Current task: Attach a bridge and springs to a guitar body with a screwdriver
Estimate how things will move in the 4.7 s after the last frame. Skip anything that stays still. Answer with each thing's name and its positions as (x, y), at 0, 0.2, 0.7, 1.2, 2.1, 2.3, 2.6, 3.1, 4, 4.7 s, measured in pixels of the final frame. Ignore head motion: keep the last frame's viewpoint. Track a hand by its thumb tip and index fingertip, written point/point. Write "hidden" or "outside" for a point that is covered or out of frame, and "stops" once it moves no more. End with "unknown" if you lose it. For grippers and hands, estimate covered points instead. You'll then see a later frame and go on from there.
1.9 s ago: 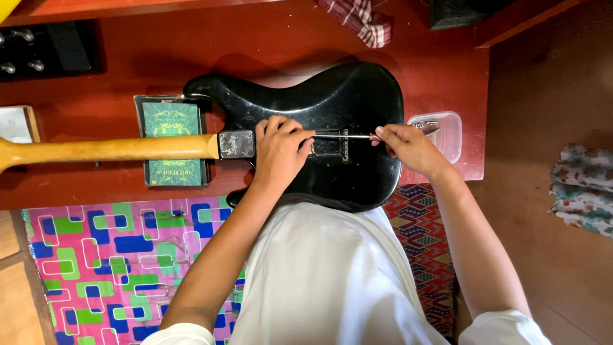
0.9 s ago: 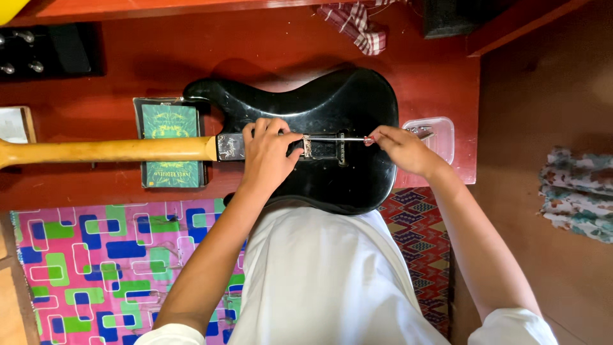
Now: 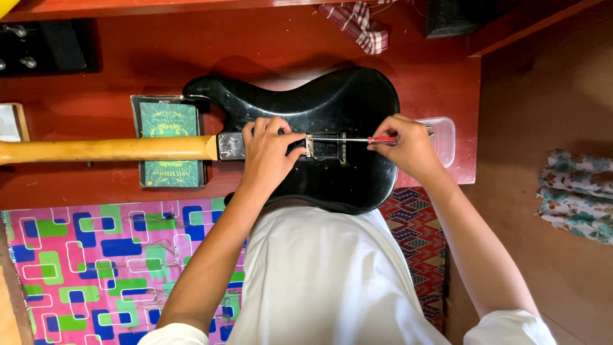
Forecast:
red-handled screwdriver: (356, 140) (376, 135) (375, 148) (191, 205) (39, 198) (20, 204) (114, 201) (292, 210) (306, 153) (297, 152)
metal tremolo spring: (89, 165) (89, 165) hidden hidden (82, 177) (60, 206) (138, 217) (321, 215) (328, 157) (324, 158)
left hand: (302, 151)/(303, 139) (301, 152)/(303, 139) (300, 153)/(300, 139) (183, 210)/(208, 180) (39, 198)/(58, 198) (45, 202)/(56, 187) (150, 214)/(157, 207) (321, 218)/(328, 207) (322, 158)/(325, 149) (303, 158)/(304, 153)
right hand: (370, 151)/(373, 139) (391, 147)/(400, 136) (388, 164)/(404, 157) (221, 221)/(232, 206) (103, 194)/(94, 180) (77, 212)/(88, 203) (142, 221)/(131, 210) (325, 240)/(323, 237) (338, 163)/(337, 160) (334, 161)/(333, 159)

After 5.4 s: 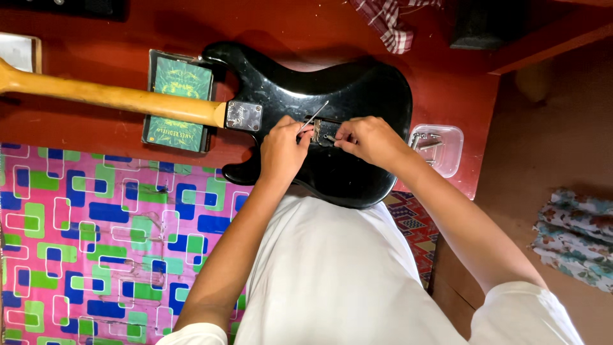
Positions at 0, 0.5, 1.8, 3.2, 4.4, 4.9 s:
right hand: (340, 146)/(341, 141) (341, 145)/(339, 142) (342, 146)/(338, 140) (348, 137)/(355, 131) (347, 138)/(353, 131) (352, 132)/(355, 130)

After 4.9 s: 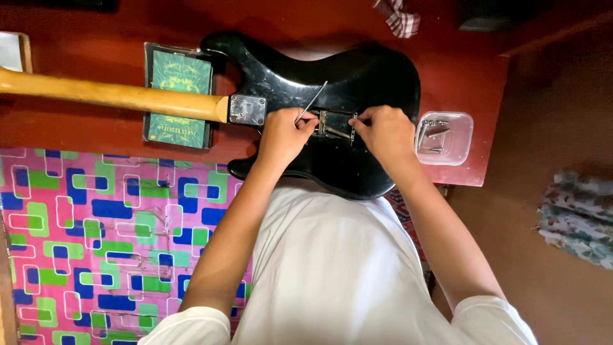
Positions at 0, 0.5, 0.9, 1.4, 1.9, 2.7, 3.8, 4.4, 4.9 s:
red-handled screwdriver: (302, 114) (303, 113) (298, 111) (301, 109) (311, 98) (284, 115) (302, 119) (299, 115) (300, 114)
metal tremolo spring: hidden hidden (442, 128) (440, 132) (344, 104) (335, 118) (337, 126) stops
left hand: (315, 123)/(315, 119) (315, 122)/(315, 119) (315, 117)/(312, 123) (313, 114)/(306, 125) (334, 112)/(334, 103) (298, 123)/(299, 121) (310, 123)/(312, 119) stops
right hand: (358, 122)/(360, 120) (364, 126)/(367, 127) (465, 138)/(457, 133) (437, 135)/(442, 132) (354, 115)/(351, 97) (345, 125)/(340, 119) (340, 131)/(337, 125) (453, 130)/(447, 125) (426, 141)/(427, 133)

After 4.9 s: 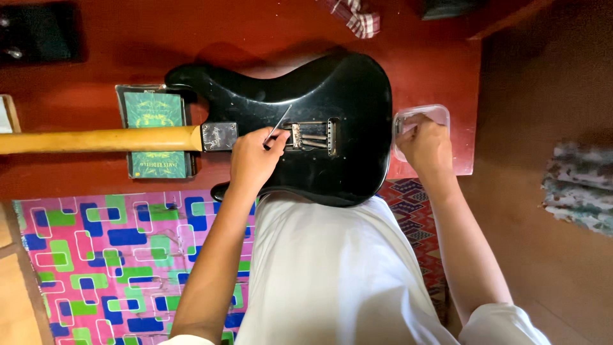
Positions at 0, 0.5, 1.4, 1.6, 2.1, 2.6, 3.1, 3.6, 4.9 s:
red-handled screwdriver: (271, 133) (287, 139) (315, 154) (314, 154) (267, 138) (270, 117) (270, 129) (279, 128) (265, 120)
metal tremolo spring: (404, 131) (408, 131) (422, 133) (391, 125) (312, 134) (303, 122) (301, 126) (304, 129) (306, 130)
left hand: (284, 137)/(286, 135) (293, 142)/(294, 138) (316, 157)/(327, 145) (312, 156)/(326, 138) (299, 143)/(296, 127) (293, 123)/(295, 118) (284, 132)/(287, 124) (290, 135)/(292, 129) (273, 130)/(276, 132)
right hand: (406, 137)/(406, 128) (407, 140)/(410, 137) (413, 141)/(414, 128) (394, 134)/(400, 123) (310, 145)/(315, 121) (311, 126)/(306, 124) (311, 127)/(311, 126) (314, 132)/(313, 126) (314, 137)/(314, 131)

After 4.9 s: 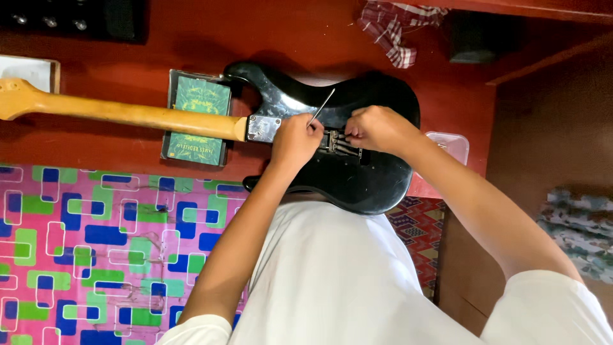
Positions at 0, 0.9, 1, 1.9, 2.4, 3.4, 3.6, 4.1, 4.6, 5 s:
red-handled screwdriver: (312, 119) (310, 124) (309, 124) (312, 125) (378, 160) (465, 162) (462, 168) (224, 173) (116, 158) (113, 150)
small clear plastic container: (446, 153) (446, 153) (446, 153) (446, 153) (446, 153) (447, 163) (443, 169) (195, 168) (84, 150) (87, 130)
left hand: (319, 129)/(319, 132) (321, 135)/(320, 134) (322, 135)/(320, 134) (318, 127)/(335, 127) (347, 151)/(349, 130) (291, 135)/(298, 124) (285, 146)/(289, 134) (173, 171)/(172, 148) (75, 151)/(79, 144) (79, 128)/(78, 122)
right hand: (352, 142)/(353, 137) (373, 146)/(370, 141) (373, 145)/(370, 141) (370, 165)/(363, 148) (391, 171)/(382, 159) (464, 178)/(462, 188) (465, 187)/(466, 210) (231, 192)/(233, 200) (113, 167)/(133, 174) (106, 156)/(117, 165)

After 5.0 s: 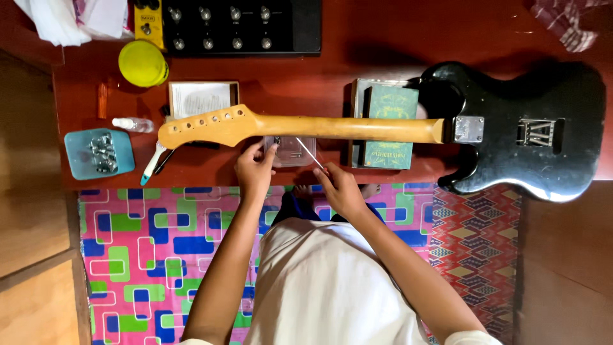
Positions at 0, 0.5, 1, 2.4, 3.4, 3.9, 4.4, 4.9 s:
red-handled screwdriver: (319, 165) (342, 188) (394, 205) (587, 145) (585, 146) stops
small clear plastic container: (290, 149) (288, 102) (292, 80) (398, 76) stops
left hand: (277, 147)/(268, 142) (267, 136)/(272, 132) (268, 116)/(273, 104) (532, 145)/(545, 129) (532, 145)/(542, 128) stops
right hand: (317, 172)/(320, 179) (344, 202)/(344, 203) (413, 224)/(399, 207) (612, 147)/(597, 143) (609, 146)/(594, 144) (608, 144)/(588, 147) (606, 135)/(595, 146) (607, 136)/(590, 144)

